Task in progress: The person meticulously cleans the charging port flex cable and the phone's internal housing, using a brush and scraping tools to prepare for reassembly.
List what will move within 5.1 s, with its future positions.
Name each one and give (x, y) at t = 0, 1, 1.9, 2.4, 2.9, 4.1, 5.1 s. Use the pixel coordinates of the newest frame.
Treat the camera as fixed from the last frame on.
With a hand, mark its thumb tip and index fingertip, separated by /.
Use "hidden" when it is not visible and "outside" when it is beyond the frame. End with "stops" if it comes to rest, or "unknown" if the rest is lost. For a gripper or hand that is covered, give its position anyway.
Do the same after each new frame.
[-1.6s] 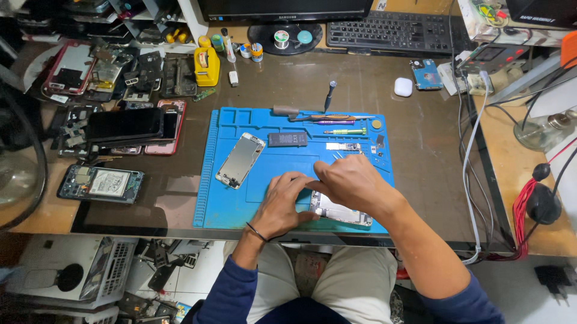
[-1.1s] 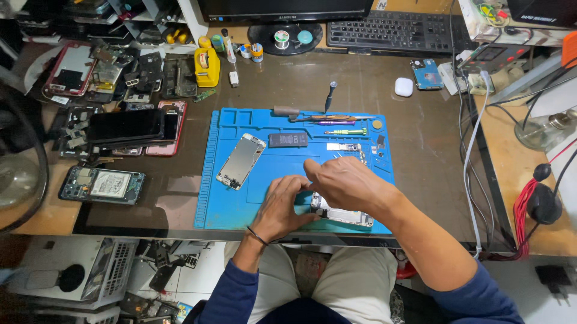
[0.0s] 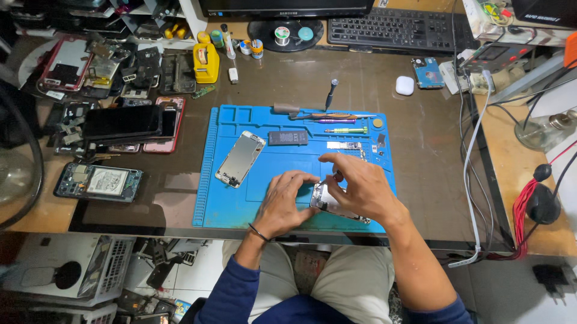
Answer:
silver precision screwdriver: (334, 178) (343, 178) (334, 184) hidden hidden hidden (354, 209)
left hand: (317, 211)/(317, 182) (318, 194)/(319, 189) (315, 202)/(312, 199) (317, 207)/(314, 207) (321, 208)/(316, 209) (327, 216)/(331, 218) (284, 194)/(283, 194)
right hand: (328, 175)/(319, 162) (341, 177)/(336, 166) (331, 177)/(324, 169) (319, 179)/(323, 176) (322, 181)/(315, 175) (328, 182)/(328, 179) (341, 220)/(348, 197)

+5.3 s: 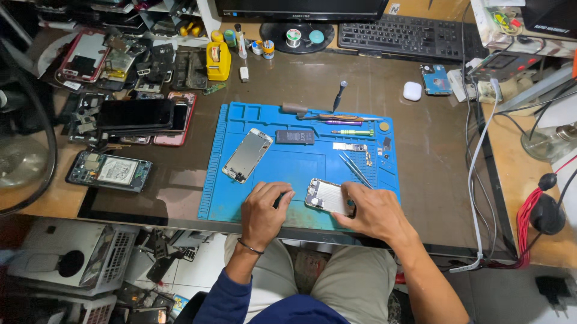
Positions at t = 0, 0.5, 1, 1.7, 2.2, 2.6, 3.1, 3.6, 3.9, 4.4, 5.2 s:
silver phone rear housing: (332, 198) (341, 207) (340, 203) (335, 197) (335, 197) (332, 196) (334, 197) (337, 201) stops
silver precision screwdriver: (351, 206) (364, 217) (363, 216) (359, 204) (347, 178) (337, 180) (329, 184) hidden hidden hidden hidden
small round silver vibration motor: hidden hidden (297, 168) (283, 155) stops
left hand: (292, 191)/(292, 191) (315, 192)/(316, 191) (296, 158)/(295, 160) (298, 181)/(299, 179) (309, 209)/(309, 209) (309, 209)/(306, 211) (310, 208)/(306, 211) (310, 209)/(310, 213) (311, 210)/(310, 213) (311, 210)/(310, 213) (314, 210)/(315, 211)
right hand: (336, 215)/(344, 193) (349, 225)/(352, 196) (345, 221)/(353, 192) (346, 206)/(345, 179) (336, 178)/(345, 175) (327, 179)/(335, 177) (320, 184)/(325, 180) (313, 173)/(318, 172) (313, 170)/(311, 165) stops

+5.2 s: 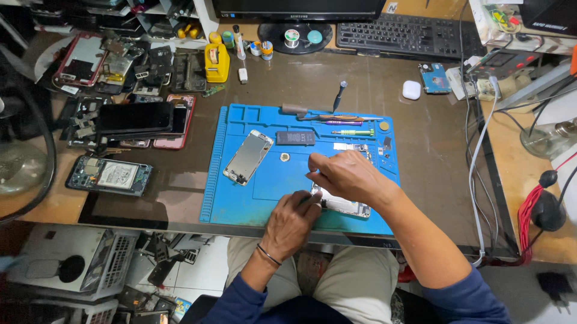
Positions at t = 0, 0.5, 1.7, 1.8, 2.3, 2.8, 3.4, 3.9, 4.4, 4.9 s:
silver precision screwdriver: hidden (318, 183) (321, 183) (321, 183) hidden hidden (329, 179) (328, 179) (326, 180) (334, 181)
left hand: (316, 212)/(318, 214) (313, 210)/(317, 213) (317, 213)/(317, 214) (318, 212)/(317, 214) (316, 212)/(317, 214) (316, 211)/(316, 214) (319, 210)/(315, 209) (301, 177)/(294, 189) (305, 184)/(303, 184) (309, 184)/(301, 192)
right hand: (316, 175)/(315, 170) (316, 180)/(316, 173) (320, 179)/(322, 173) (319, 178)/(321, 173) (315, 179)/(318, 174) (313, 178)/(322, 175) (323, 179)/(315, 169) (322, 172)/(313, 169) (325, 175)/(318, 167) (330, 176)/(324, 169)

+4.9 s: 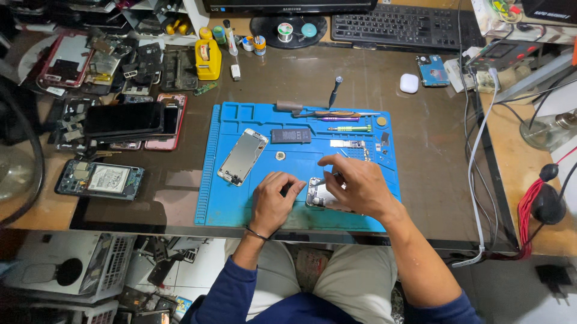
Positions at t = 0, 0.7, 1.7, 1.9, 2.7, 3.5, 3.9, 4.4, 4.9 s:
silver precision screwdriver: (331, 179) (336, 179) (332, 186) (331, 185) (325, 190) hidden hidden hidden hidden
left hand: (305, 182)/(298, 190) (308, 190)/(303, 189) (306, 192)/(303, 191) (306, 197)/(303, 196) (350, 227)/(362, 211) (349, 229)/(357, 223) (350, 229)/(356, 224) (352, 230)/(350, 229) (296, 183)/(294, 186)
right hand: (327, 173)/(320, 166) (336, 174)/(331, 164) (329, 179)/(321, 170) (326, 180)/(318, 170) (322, 186)/(307, 177) (305, 188)/(299, 174) (318, 188)/(301, 177) (318, 183)/(303, 174) (313, 181)/(308, 177)

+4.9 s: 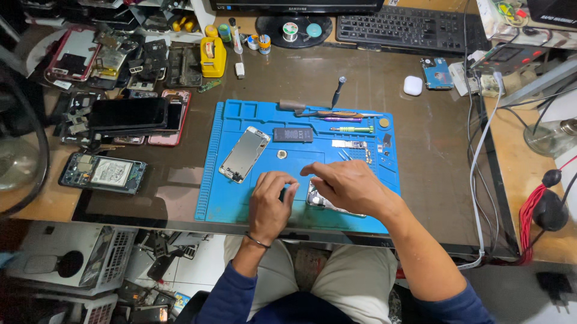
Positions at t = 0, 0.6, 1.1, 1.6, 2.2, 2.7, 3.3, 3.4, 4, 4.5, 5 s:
silver precision screwdriver: hidden (328, 185) (332, 184) (337, 183) (344, 188) (434, 198) (439, 200) (438, 200) (364, 194) (346, 189) (339, 191)
left hand: (297, 181)/(295, 185) (299, 184)/(294, 188) (301, 187)/(298, 189) (306, 192)/(303, 191) (311, 195)/(309, 194) (380, 160)/(376, 158) (382, 159)/(381, 158) (379, 158)/(378, 156) (308, 213)/(309, 175) (313, 210)/(311, 186) (312, 210)/(307, 187)
right hand: (314, 180)/(308, 176) (321, 182)/(312, 173) (330, 181)/(319, 172) (341, 179)/(333, 167) (347, 186)/(341, 174) (449, 201)/(452, 198) (452, 204)/(458, 199) (455, 204)/(461, 198) (385, 191)/(386, 187) (341, 191)/(350, 180) (335, 191)/(339, 180)

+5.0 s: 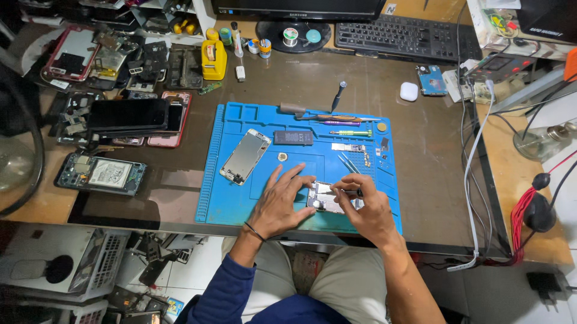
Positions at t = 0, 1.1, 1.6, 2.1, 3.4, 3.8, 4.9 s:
silver precision screwdriver: (343, 192) hidden hidden (325, 183) (336, 186) stops
left hand: (314, 211)/(310, 189) (316, 212)/(310, 187) (318, 193)/(321, 183) (318, 190)/(317, 176) (313, 202)/(315, 194) (314, 202)/(314, 191) (311, 199)/(310, 196)
right hand: (338, 192)/(343, 182) (320, 186)/(332, 180) (319, 182)/(320, 179) (320, 185)/(324, 179) (336, 179)/(329, 172) (343, 178)/(335, 170) (337, 180)/(329, 172)

